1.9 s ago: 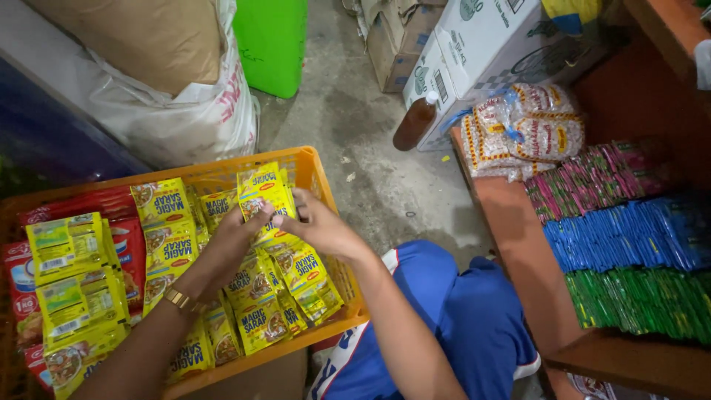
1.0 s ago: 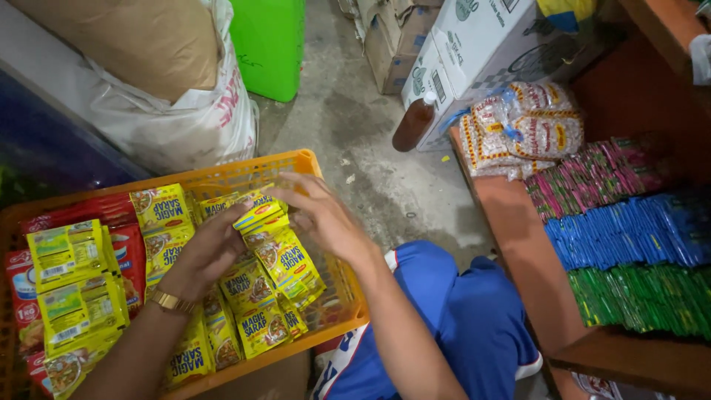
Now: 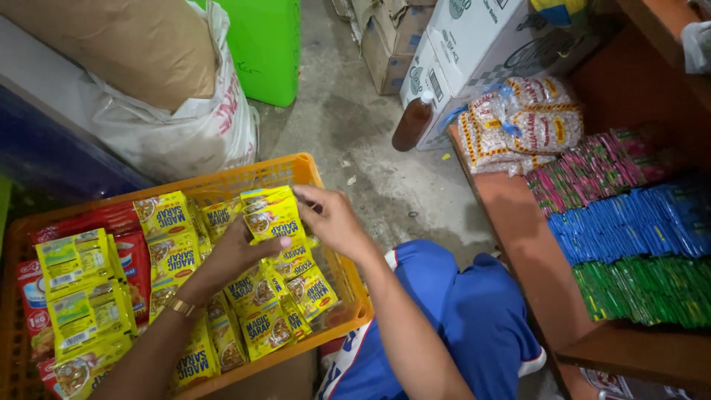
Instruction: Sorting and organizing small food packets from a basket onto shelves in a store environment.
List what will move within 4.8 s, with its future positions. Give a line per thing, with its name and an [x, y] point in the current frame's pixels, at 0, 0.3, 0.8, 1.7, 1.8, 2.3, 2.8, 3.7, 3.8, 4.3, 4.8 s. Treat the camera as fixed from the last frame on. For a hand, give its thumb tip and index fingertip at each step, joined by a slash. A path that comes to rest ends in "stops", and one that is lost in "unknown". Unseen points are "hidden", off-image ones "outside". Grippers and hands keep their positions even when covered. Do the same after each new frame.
strip of yellow Magic Sarap sachets: [282, 239] [276, 235] [253, 226] [216, 207] [207, 202] [184, 204] [230, 213] [280, 233] [277, 231] [267, 230] [262, 237]
left hand: [286, 240]/[279, 209] [284, 235]/[280, 224] [251, 208]/[252, 200] [192, 183]/[190, 169] [180, 178]/[176, 162] [126, 172]/[121, 154] [218, 200]/[214, 187] [278, 232]/[289, 228] [277, 230]/[287, 224] [265, 221]/[275, 209] [257, 223]/[279, 214]
right hand: [294, 204]/[287, 191] [291, 197]/[283, 183] [268, 222]/[264, 199] [268, 266]/[258, 243] [277, 269]/[265, 243] [277, 253]/[276, 253] [285, 224]/[281, 218] [290, 195]/[295, 195] [301, 184]/[304, 181] [304, 186]/[299, 178] [293, 191]/[294, 174]

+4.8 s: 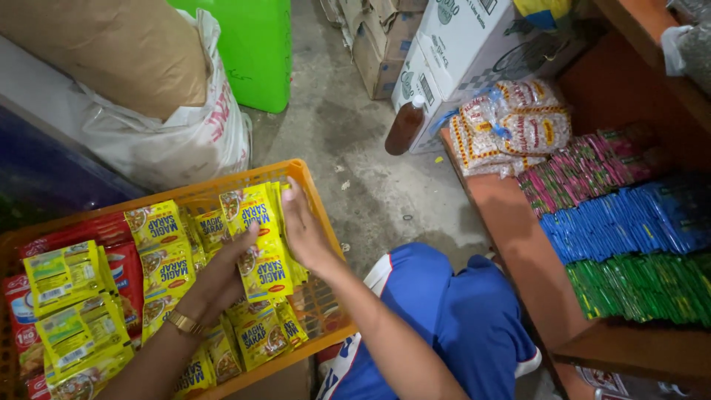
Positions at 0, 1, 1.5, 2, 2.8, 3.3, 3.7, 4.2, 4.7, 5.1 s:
strip of yellow Magic Sarap sachets: [260, 241] [281, 256] [285, 261] [285, 244] [367, 250] outside outside outside outside outside
left hand: [255, 227]/[276, 218] [275, 241]/[294, 237] [272, 243]/[297, 252] [281, 250]/[288, 251] [361, 251]/[354, 219] [619, 201]/[607, 153] outside outside outside outside
right hand: [290, 194]/[291, 178] [280, 203]/[278, 176] [285, 220]/[275, 176] [302, 210]/[305, 171] [377, 222]/[383, 167] outside outside outside outside outside

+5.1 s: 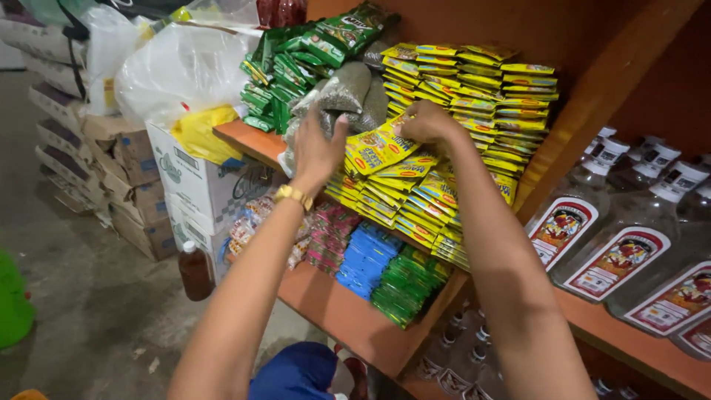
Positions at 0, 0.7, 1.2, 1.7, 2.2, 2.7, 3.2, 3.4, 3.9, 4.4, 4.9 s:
strip of yellow Magic Sarap sachets: [380, 146] [371, 158] [362, 155] [362, 166] [368, 153] [370, 154] [355, 158] [371, 147] [371, 147] hidden hidden
left hand: [344, 120]/[317, 107] [340, 124]/[336, 116] [366, 158]/[349, 126] [366, 131]/[344, 90] [355, 146]/[339, 124] [355, 177]/[354, 147] [329, 195]/[315, 151] [273, 235]/[268, 207] outside outside outside
right hand: [400, 134]/[406, 124] [379, 144]/[385, 124] [374, 144]/[374, 140] [370, 140]/[368, 104] [376, 150]/[383, 149] [387, 153]/[388, 143] [370, 153]/[371, 130] [293, 190]/[287, 161] outside outside outside

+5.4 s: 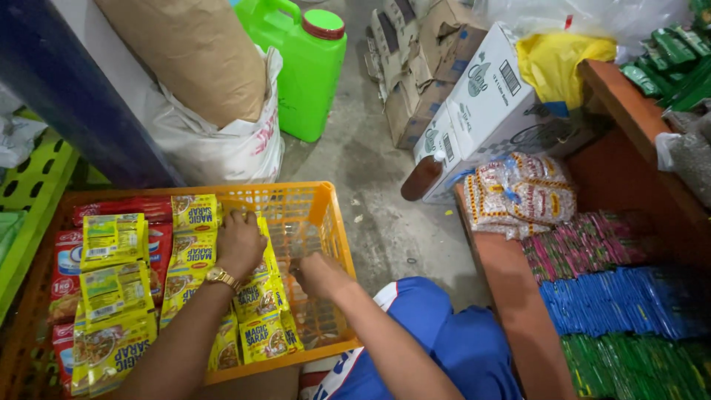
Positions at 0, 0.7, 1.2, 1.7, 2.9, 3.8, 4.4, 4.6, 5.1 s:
strip of yellow Magic Sarap sachets: [259, 289] [262, 291] [270, 276] [287, 281] [293, 235] [319, 231] [297, 236] [299, 238] [314, 235]
left hand: [265, 239]/[249, 217] [279, 245]/[257, 228] [286, 224]/[272, 200] [277, 211]/[278, 209] [254, 197]/[256, 193] [302, 221]/[300, 228] [283, 203]/[295, 203] [283, 205]/[295, 202] [301, 220]/[308, 219]
right hand: [299, 274]/[298, 274] [302, 272]/[297, 270] [289, 252]/[297, 224] [308, 227]/[296, 230] [310, 237]/[299, 237] [354, 196]/[336, 199] [318, 229]/[321, 227] [312, 226]/[320, 215] [326, 211]/[326, 209]

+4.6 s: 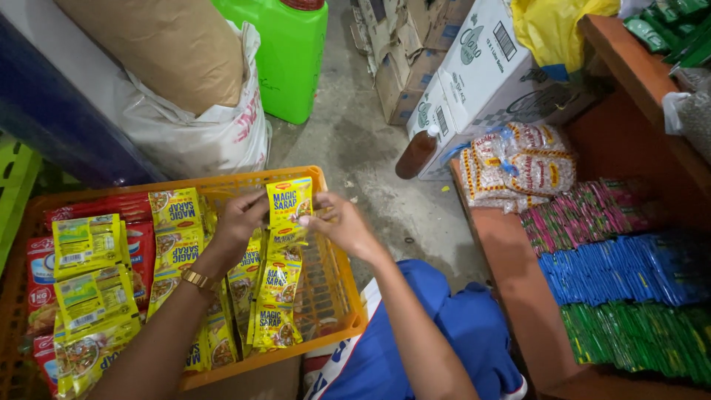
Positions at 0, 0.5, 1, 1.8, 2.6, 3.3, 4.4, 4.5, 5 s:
strip of yellow Magic Sarap sachets: [288, 233] [305, 229] [303, 231] [296, 248] [309, 241] [309, 229] [301, 243] stops
left hand: [270, 198]/[284, 194] [291, 212]/[299, 211] [291, 212]/[298, 211] [292, 207]/[297, 203] [309, 235]/[316, 223] [305, 229]/[305, 225] [289, 216]/[282, 217] [292, 218]/[281, 207] [288, 222]/[290, 212]
right hand: [303, 218]/[311, 206] [317, 201]/[317, 198] [310, 210]/[312, 197] [308, 211]/[307, 211] [334, 192]/[330, 194] [334, 192]/[326, 186] [314, 210]/[315, 198] stops

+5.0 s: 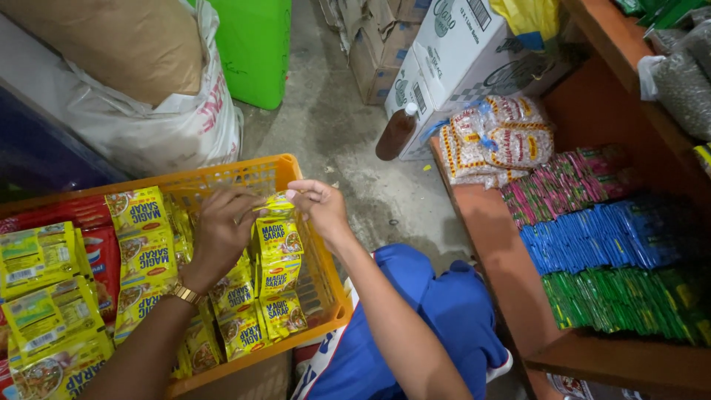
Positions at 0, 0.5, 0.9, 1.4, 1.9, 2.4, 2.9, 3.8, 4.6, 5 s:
strip of yellow Magic Sarap sachets: [277, 236] [270, 236] [270, 236] [270, 236] [270, 234] [273, 233] [273, 231] [277, 203] [267, 201] [247, 199]
left hand: [257, 211]/[259, 201] [250, 200]/[250, 194] [252, 200]/[251, 196] [249, 200]/[251, 198] [252, 200]/[254, 199] [269, 213]/[269, 201] [271, 223]/[271, 203] [279, 227]/[282, 213] [235, 189]/[257, 185] [237, 194]/[244, 188]
right hand: [291, 196]/[290, 187] [271, 205]/[275, 192] [273, 204]/[278, 197] [272, 204]/[279, 204] [276, 203]/[280, 204] [282, 194]/[286, 197] [275, 202]/[281, 198] [281, 191]/[285, 173] [274, 211]/[277, 192] [270, 241]/[256, 213]

